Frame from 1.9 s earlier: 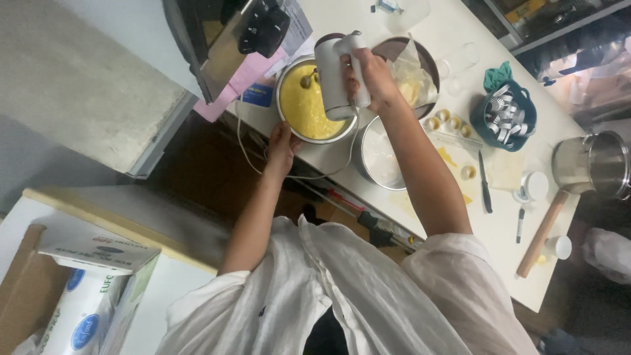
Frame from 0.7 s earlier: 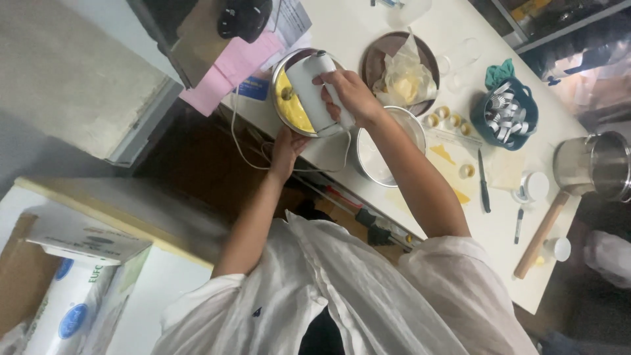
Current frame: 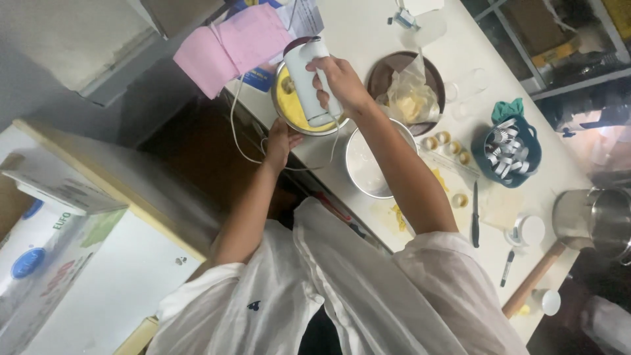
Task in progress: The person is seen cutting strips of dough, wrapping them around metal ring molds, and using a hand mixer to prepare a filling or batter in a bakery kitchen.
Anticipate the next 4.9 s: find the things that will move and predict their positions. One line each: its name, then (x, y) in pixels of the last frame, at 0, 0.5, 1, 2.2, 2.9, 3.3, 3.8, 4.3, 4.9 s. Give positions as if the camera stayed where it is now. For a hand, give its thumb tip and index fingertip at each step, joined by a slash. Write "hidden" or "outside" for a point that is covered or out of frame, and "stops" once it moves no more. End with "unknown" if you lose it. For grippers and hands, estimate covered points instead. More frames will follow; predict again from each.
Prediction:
white electric hand mixer: (312, 81) (314, 94) (304, 95) (336, 89) (316, 71) (312, 85) (308, 87) (299, 70) (294, 67)
steel bowl of yellow batter: (310, 95) (307, 85) (293, 77) (293, 85) stops
left hand: (281, 117)/(290, 115) (271, 102)/(281, 101) (248, 66)/(261, 71) (252, 60)/(259, 61) stops
right hand: (318, 62)/(308, 72) (320, 85)/(309, 90) (314, 90)/(303, 95) (353, 82)/(342, 87) (331, 58)/(320, 65) (326, 75)/(315, 82) (320, 78)/(310, 85) (306, 55)/(297, 65) (304, 49)/(294, 59)

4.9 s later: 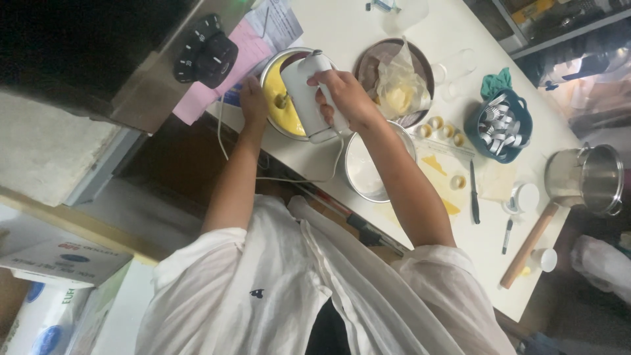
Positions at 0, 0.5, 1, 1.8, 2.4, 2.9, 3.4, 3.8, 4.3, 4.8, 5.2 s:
white electric hand mixer: (312, 95) (317, 93) (324, 93) (326, 93) (326, 92) (326, 93) (325, 95) (333, 94) stops
right hand: (322, 76)/(310, 85) (328, 78)/(317, 86) (335, 76)/(324, 86) (337, 77)/(326, 86) (337, 78)/(326, 86) (336, 78)/(327, 87) (345, 87)/(324, 83) (357, 87)/(333, 82) (362, 86)/(337, 86) (358, 90)/(335, 87) (358, 94)/(336, 89)

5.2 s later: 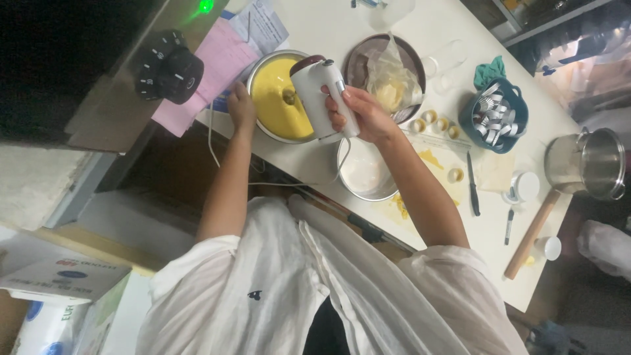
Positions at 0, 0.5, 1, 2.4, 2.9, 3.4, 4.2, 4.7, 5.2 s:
white electric hand mixer: (321, 97) (322, 98) (322, 100) (342, 84) (326, 90) (267, 103) (270, 117) (305, 134) (330, 122)
steel bowl of yellow batter: (288, 97) (288, 98) (289, 99) (302, 62) (293, 53) stops
left hand: (238, 81)/(247, 89) (238, 82)/(247, 88) (238, 83)/(246, 88) (277, 84)/(283, 79) (284, 70)/(270, 67) (289, 113)/(251, 71) (290, 126)/(265, 93) (314, 152)/(301, 121) (434, 195)/(435, 192)
right hand: (346, 92)/(324, 89) (345, 94)/(324, 92) (344, 94)/(325, 95) (368, 70)/(350, 77) (318, 115)/(320, 106) (241, 154)/(242, 138) (313, 213)/(309, 204) (436, 219)/(437, 214) (448, 197)/(452, 193)

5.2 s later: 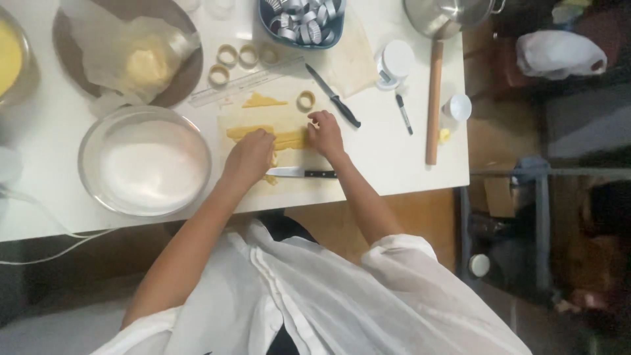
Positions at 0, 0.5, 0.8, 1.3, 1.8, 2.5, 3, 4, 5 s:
metal ring mold: (306, 101) (310, 103) (307, 100) (253, 84) (240, 84) (243, 91) (245, 96) stops
metal ring mold: (218, 75) (218, 75) (218, 75) (218, 75) (218, 75) (231, 93) (252, 106) hidden (226, 103)
metal ring mold: hidden hidden hidden hidden hidden hidden hidden (317, 17) (293, 137)
strip of yellow dough: (246, 128) (246, 128) (246, 128) (246, 128) (246, 128) (246, 128) (246, 128) (246, 128) (256, 145)
left hand: (265, 147)/(267, 142) (253, 140)/(254, 129) (251, 140)/(254, 137) (253, 144)/(256, 143) (253, 145)/(257, 143) (216, 103)/(213, 94) (244, 117)/(252, 115) (227, 100)/(224, 85) (247, 154)/(248, 150)
right hand: (308, 127)/(309, 120) (300, 116)/(311, 91) (298, 109)/(304, 90) (251, 96)/(252, 73) (233, 87)/(238, 74) (230, 82)/(228, 72) (256, 96)/(248, 82) (315, 30)/(316, 24) (267, 159)/(256, 145)

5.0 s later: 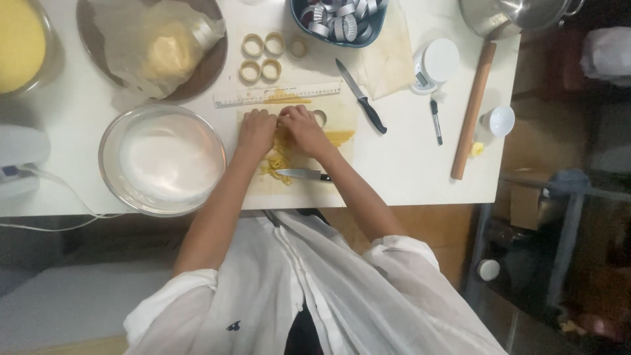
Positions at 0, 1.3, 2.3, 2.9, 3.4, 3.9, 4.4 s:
strip of yellow dough: (278, 124) (321, 117) (314, 117) (317, 116) (313, 116) hidden hidden
left hand: (268, 130)/(270, 126) (316, 119)/(315, 116) (310, 119)/(309, 118) stops
right hand: (288, 139)/(278, 123) (320, 121)/(327, 111) (319, 119)/(319, 116) (316, 120)/(319, 115) stops

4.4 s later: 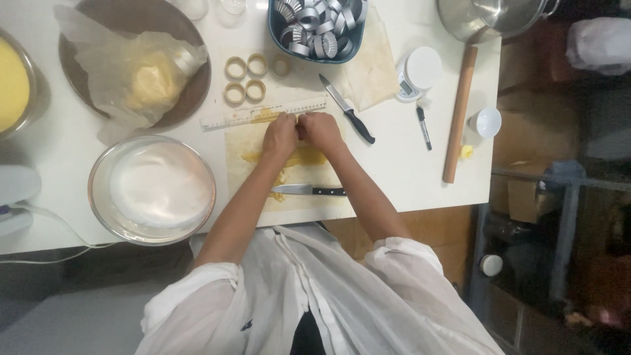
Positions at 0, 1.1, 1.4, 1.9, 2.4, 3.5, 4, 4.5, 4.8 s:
metal ring mold: (298, 124) (299, 129) (266, 105) (246, 126) (261, 147) (261, 145) (287, 141) (299, 149) (298, 149)
clear plastic ruler: (263, 114) (263, 114) (263, 114) (272, 109) (258, 102) stops
triangular scrap of yellow dough: (267, 116) (267, 116) (267, 116) (267, 116) (255, 121) (285, 101) (312, 143) (300, 168) (298, 167)
strip of yellow dough: hidden hidden hidden hidden hidden hidden (289, 141) (301, 150) (301, 150)
left hand: (293, 128)/(293, 125) (297, 134)/(299, 134) (270, 114)/(273, 115) (251, 132)/(247, 134) (268, 155)/(257, 153) (267, 149)/(265, 144) (276, 139)/(281, 138) (293, 146)/(294, 135) (291, 144)/(293, 135)
right hand: (300, 129)/(303, 128) (303, 127)/(299, 117) (301, 117)/(300, 101) (299, 106)/(302, 102) (266, 124)/(264, 105) (302, 85)/(294, 87) (321, 131)/(317, 127) (306, 150)/(317, 144) (306, 145)/(315, 141)

